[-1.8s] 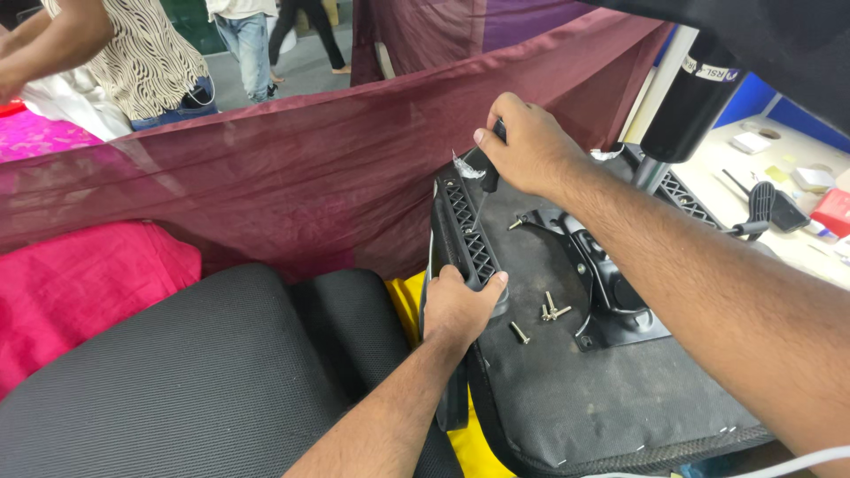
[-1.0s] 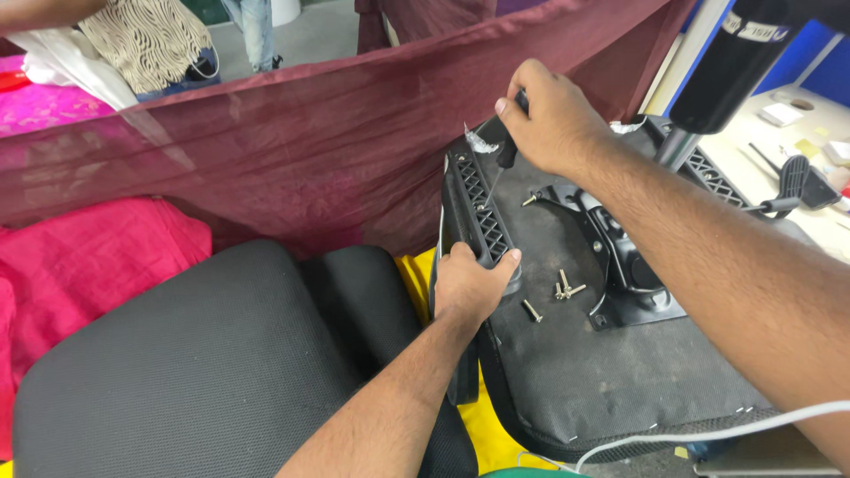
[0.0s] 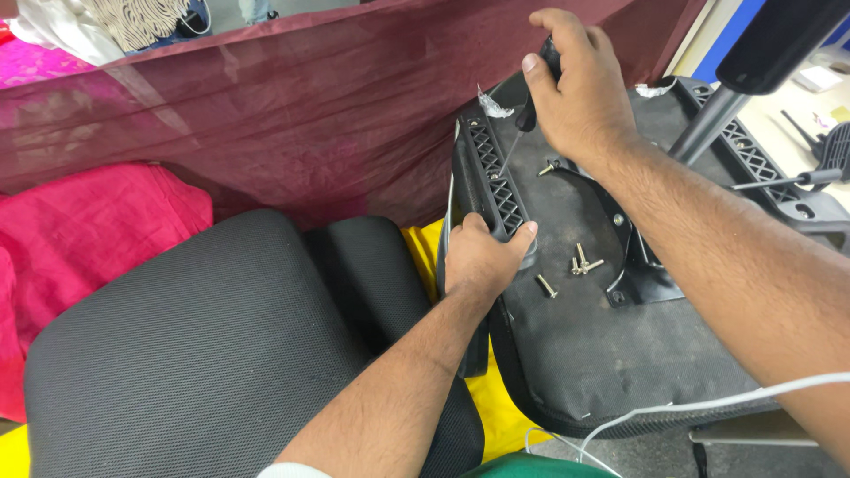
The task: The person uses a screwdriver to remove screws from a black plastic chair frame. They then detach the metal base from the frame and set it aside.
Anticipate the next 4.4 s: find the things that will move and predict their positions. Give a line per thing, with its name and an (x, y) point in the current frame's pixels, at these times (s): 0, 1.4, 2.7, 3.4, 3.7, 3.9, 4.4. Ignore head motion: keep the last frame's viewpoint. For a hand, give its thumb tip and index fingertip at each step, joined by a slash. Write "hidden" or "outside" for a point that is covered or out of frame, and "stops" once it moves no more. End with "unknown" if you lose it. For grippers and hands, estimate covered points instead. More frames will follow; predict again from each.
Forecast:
black-handled screwdriver: (529, 114) (524, 107) (523, 103) (530, 115) (521, 118) (516, 119) (514, 124)
right hand: (527, 60)/(537, 13) (510, 61)/(528, 30) (520, 63)/(508, 19) (529, 84)/(544, 36) (519, 93)/(540, 49) (513, 90)/(534, 48) (509, 93)/(534, 56)

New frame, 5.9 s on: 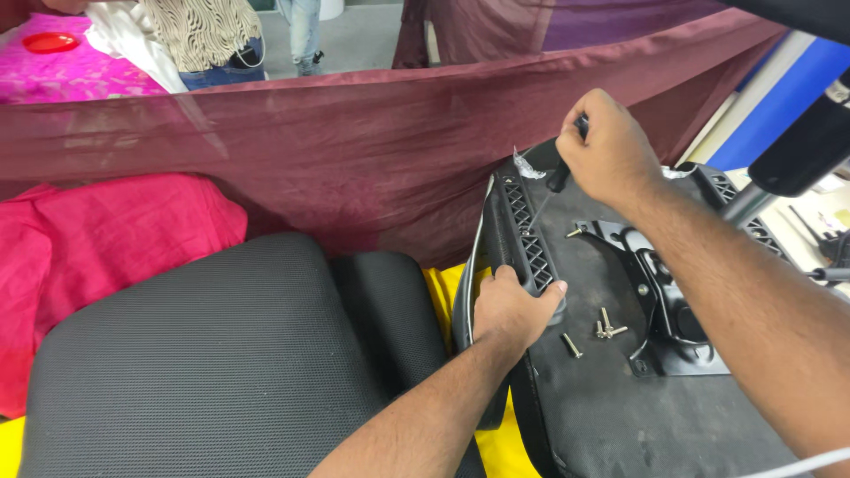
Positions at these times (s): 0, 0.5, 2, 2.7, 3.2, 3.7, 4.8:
right hand: (569, 134)/(576, 128) (572, 126)/(579, 129) (555, 137)/(581, 118) (549, 144)/(558, 131) (555, 150)/(586, 125) (556, 165)/(547, 149) (563, 169)/(563, 144)

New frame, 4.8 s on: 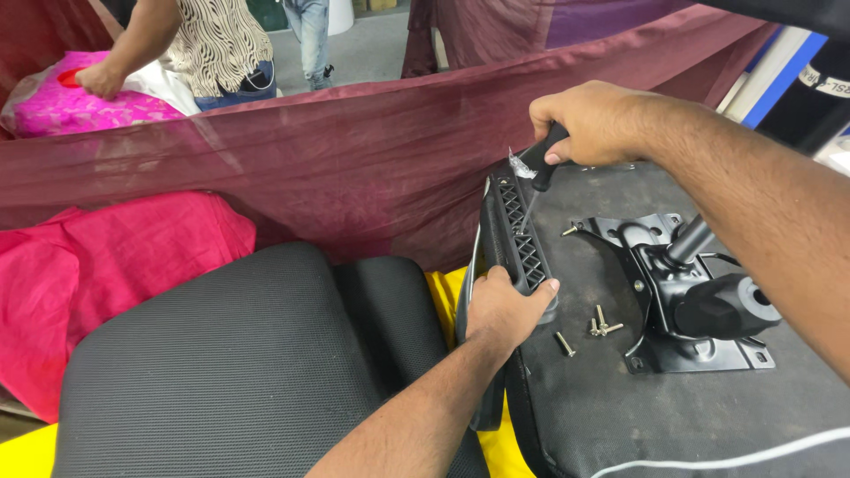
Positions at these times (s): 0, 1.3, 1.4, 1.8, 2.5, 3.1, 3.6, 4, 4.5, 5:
black-handled screwdriver: (545, 174) (549, 175) (542, 177) (535, 182) (540, 185) (544, 180) (547, 190) (551, 186) (548, 179) (522, 186)
right hand: (552, 165)/(551, 140) (544, 148)/(567, 123) (531, 163)/(543, 134) (521, 158)/(535, 148) (543, 176)/(538, 157) (542, 153)/(556, 134) (561, 193)/(550, 181) (549, 159)/(572, 149) (562, 172)/(554, 151) (525, 183)/(523, 152)

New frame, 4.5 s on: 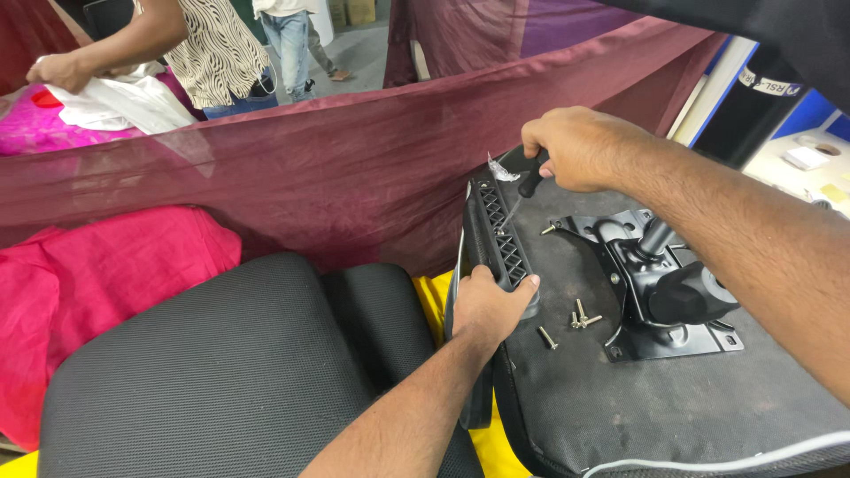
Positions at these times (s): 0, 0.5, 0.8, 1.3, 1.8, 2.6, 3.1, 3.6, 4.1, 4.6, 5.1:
black-handled screwdriver: (531, 182) (507, 188) (523, 175) (520, 178) (521, 179) (514, 174) (515, 173) (515, 174) (520, 181) (530, 182) (532, 189)
right hand: (544, 175)/(535, 154) (508, 187)/(505, 156) (517, 157)/(534, 108) (515, 157)/(533, 112) (513, 158)/(537, 114) (505, 153)/(520, 136) (501, 152)/(502, 140) (508, 143)/(530, 103) (513, 151)/(540, 131) (541, 154)/(562, 128) (533, 153)/(568, 146)

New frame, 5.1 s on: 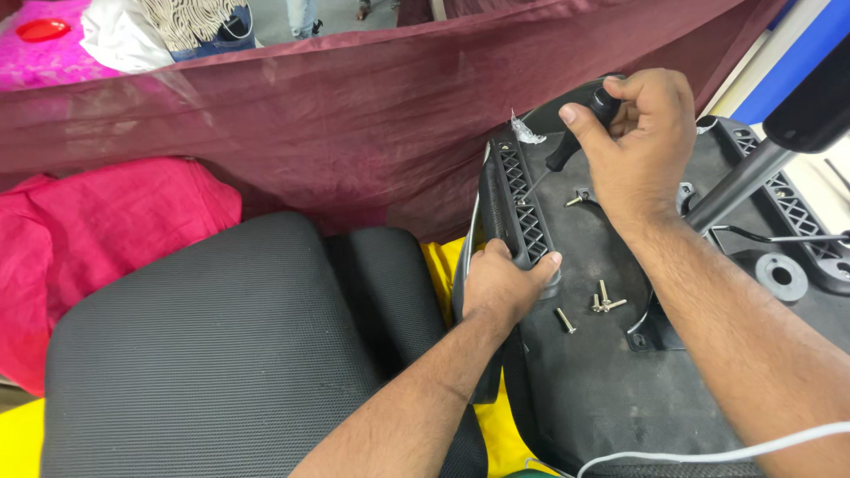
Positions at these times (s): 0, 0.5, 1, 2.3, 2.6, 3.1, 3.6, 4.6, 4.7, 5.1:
black-handled screwdriver: (562, 154) (554, 153) (604, 190) (615, 325) stops
chair base with gas cylinder and metal plate: (773, 154) (773, 154) (773, 154) (773, 154) (736, 161) (833, 133) outside outside outside (814, 231)
left hand: (559, 260)/(506, 256) (559, 260)/(506, 258) (556, 264)/(504, 260) (555, 270)/(523, 251) (552, 265)/(537, 258) (550, 268)/(539, 268) (556, 256)/(543, 254) (535, 273)/(511, 267) (533, 275)/(511, 268) (531, 281)/(511, 275)
right hand: (570, 111)/(614, 103) (578, 126)/(581, 89) (606, 186)/(649, 124) (752, 194)/(828, 149) (685, 145)/(696, 159) (773, 103)/(788, 118) outside outside (843, 184)/outside (795, 198)/(818, 213)

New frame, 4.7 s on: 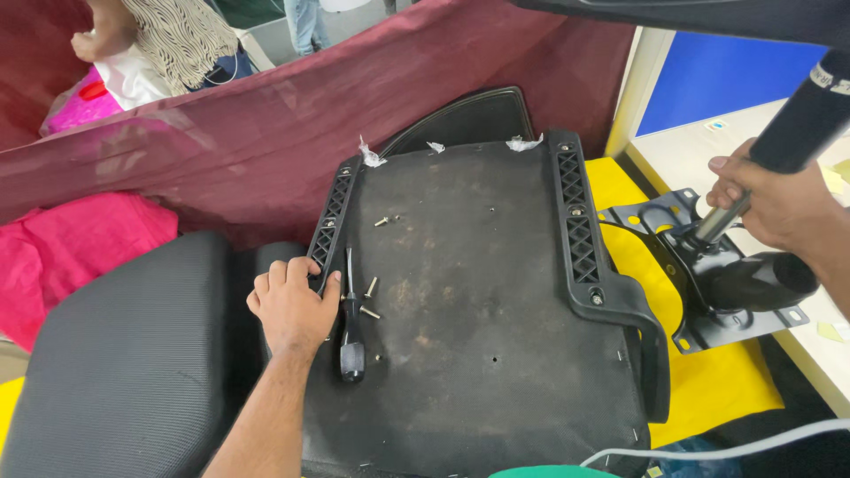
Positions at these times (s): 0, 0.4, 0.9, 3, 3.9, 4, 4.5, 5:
chair base with gas cylinder and metal plate: (746, 190) (738, 223) (753, 227) (788, 260) outside stops
left hand: (337, 277)/(314, 271) (331, 282)/(308, 277) (328, 283)/(305, 277) (330, 284)/(307, 278) (326, 276)/(302, 278) (308, 268)/(286, 278) (301, 262)/(298, 283) (308, 252)/(323, 271)
right hand: (714, 170)/(737, 178) (733, 184)/(758, 201) (742, 185)/(750, 197) (777, 206)/(796, 195) (635, 238)/(685, 204) (587, 244)/(621, 212) (545, 265)/(590, 207) (428, 253)/(461, 214)

